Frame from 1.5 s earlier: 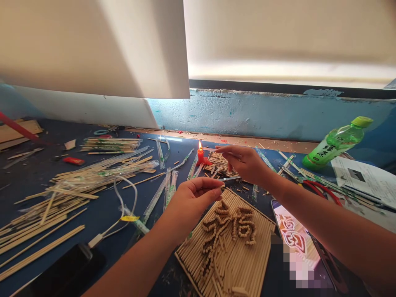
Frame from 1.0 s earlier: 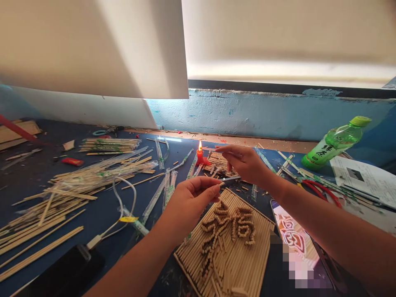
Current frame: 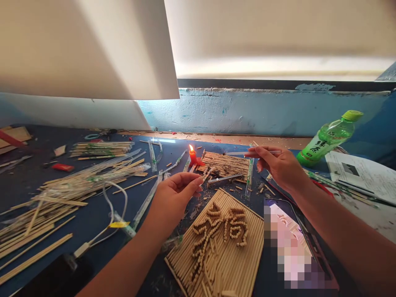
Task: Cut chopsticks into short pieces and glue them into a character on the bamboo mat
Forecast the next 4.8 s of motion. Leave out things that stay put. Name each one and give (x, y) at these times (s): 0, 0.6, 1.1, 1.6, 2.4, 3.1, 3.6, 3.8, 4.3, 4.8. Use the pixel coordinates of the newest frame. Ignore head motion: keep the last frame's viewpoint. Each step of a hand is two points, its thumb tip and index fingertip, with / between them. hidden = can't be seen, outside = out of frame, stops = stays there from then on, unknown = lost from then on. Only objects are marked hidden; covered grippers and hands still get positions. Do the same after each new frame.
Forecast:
translucent hot glue stick: (246, 153) (237, 167) (239, 165) (249, 151) (280, 165) (279, 166) (281, 168) stops
short chopstick piece: (202, 178) (205, 178) (206, 178) (219, 209) hidden hidden hidden hidden hidden hidden
left hand: (206, 179)/(203, 181) (208, 180)/(204, 182) (208, 180)/(205, 182) (220, 207)/(220, 207) (225, 249)/(233, 256) (230, 245)/(236, 252) (232, 247)/(240, 252) (234, 246)/(242, 251) (235, 247)/(244, 251) (238, 245)/(242, 251)
right hand: (255, 148)/(249, 152) (248, 159)/(238, 165) (249, 158)/(240, 163) (266, 148)/(257, 151) (303, 164)/(293, 165) (303, 165)/(293, 166) stops

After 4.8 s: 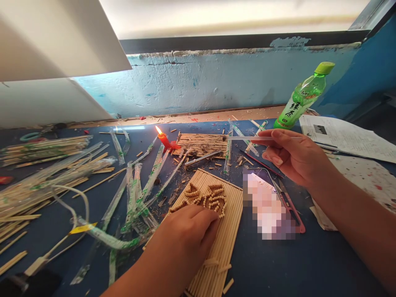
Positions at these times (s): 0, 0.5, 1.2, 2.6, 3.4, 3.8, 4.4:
translucent hot glue stick: (253, 138) (252, 139) (252, 140) (248, 145) (245, 147) (248, 148) (239, 152)
short chopstick piece: hidden hidden hidden (214, 255) (206, 201) (205, 207) (192, 187)
left hand: (215, 220)/(220, 224) (214, 222)/(218, 224) (213, 223)/(218, 221) (203, 256)/(196, 277) (209, 202)/(211, 197) (206, 196)/(201, 204) (192, 184)/(188, 185)
right hand: (272, 132)/(263, 134) (271, 133)/(263, 135) (270, 134)/(260, 137) (260, 138)/(254, 142) (260, 140)/(252, 143) (259, 141)/(252, 143) (251, 156)/(244, 152)

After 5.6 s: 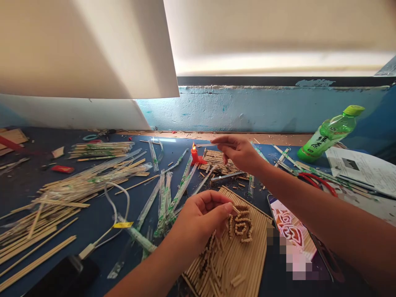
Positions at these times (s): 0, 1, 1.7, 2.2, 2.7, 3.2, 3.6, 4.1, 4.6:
translucent hot glue stick: (212, 144) (219, 143) (221, 144) (219, 144) (215, 145) (219, 145) (245, 145) (258, 157) (253, 173)
short chopstick piece: (236, 210) hidden hidden (188, 163) (196, 167) (197, 166) (198, 165) (209, 174) (219, 179)
left hand: (238, 204)/(232, 206) (298, 284)/(294, 280) outside (189, 162)/(186, 163) (197, 168)/(194, 170) (198, 168)/(195, 169) (201, 168)/(196, 172) (210, 176)/(206, 174) (217, 180)/(213, 178)
right hand: (217, 146)/(212, 144) (223, 144)/(220, 141) (225, 144)/(223, 143) (224, 141)/(223, 142) (223, 137)/(219, 143) (229, 135)/(225, 142) (251, 139)/(250, 147) (265, 150)/(261, 157) (258, 167)/(256, 173)

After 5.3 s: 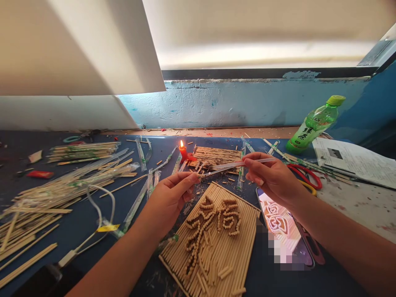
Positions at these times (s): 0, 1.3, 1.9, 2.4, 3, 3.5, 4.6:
translucent hot glue stick: (240, 163) (272, 156) (271, 157) stops
left hand: (199, 175)/(198, 177) (225, 233)/(229, 243) (229, 234)/(229, 241) (227, 233)/(228, 241) (228, 234)/(229, 242) (225, 232)/(230, 242) (220, 275)/(222, 287)
right hand: (245, 160)/(246, 160) (278, 155)/(280, 156) (276, 154)/(277, 156) (276, 155)/(277, 156) stops

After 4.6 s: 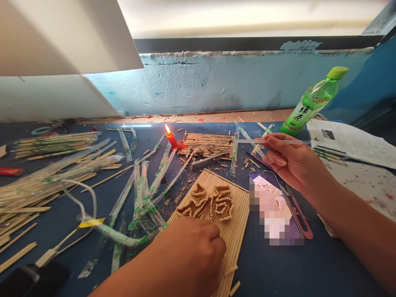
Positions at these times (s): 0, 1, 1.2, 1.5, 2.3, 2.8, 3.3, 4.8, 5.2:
translucent hot glue stick: (264, 141) (211, 120) (194, 118) (182, 121) (191, 123) (212, 124) (212, 127) (195, 122) (234, 137)
short chopstick piece: hidden (188, 169) (188, 172) (186, 171) (188, 172) (179, 162) (166, 154) (173, 158) (183, 160)
left hand: (212, 259)/(214, 270) (193, 170)/(190, 176) (192, 169)/(190, 176) (190, 169)/(190, 174) (193, 172)/(186, 175) (184, 164)/(182, 163) (173, 157)/(175, 164) (176, 160)/(175, 159) (184, 162)/(185, 164)
right hand: (268, 139)/(271, 140) (217, 106)/(215, 118) (194, 106)/(194, 117) (185, 111)/(183, 121) (200, 118)/(196, 119) (214, 118)/(217, 122) (213, 121)/(219, 125) (203, 117)/(200, 122) (244, 135)/(242, 137)

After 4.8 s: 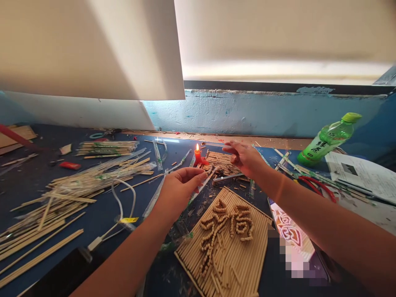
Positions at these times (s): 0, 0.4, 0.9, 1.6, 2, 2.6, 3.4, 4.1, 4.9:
translucent hot glue stick: (223, 144) (258, 162) (253, 174) (251, 176) (253, 174) (255, 172) (248, 176) stops
short chopstick piece: (206, 172) (214, 176) (219, 179) (219, 179) (220, 180) (219, 179) (215, 174) stops
left hand: (210, 175)/(207, 174) (216, 177)/(214, 179) (220, 180)/(220, 185) (222, 181)/(221, 186) (222, 181)/(221, 186) (222, 181)/(221, 185) (216, 177)/(212, 178) (215, 178)/(211, 180) (217, 176)/(216, 180)
right hand: (230, 141)/(227, 145) (267, 161)/(265, 162) (262, 170)/(257, 172) (260, 173)/(256, 174) (262, 171)/(258, 173) (263, 169)/(260, 171) (253, 183)/(248, 178) stops

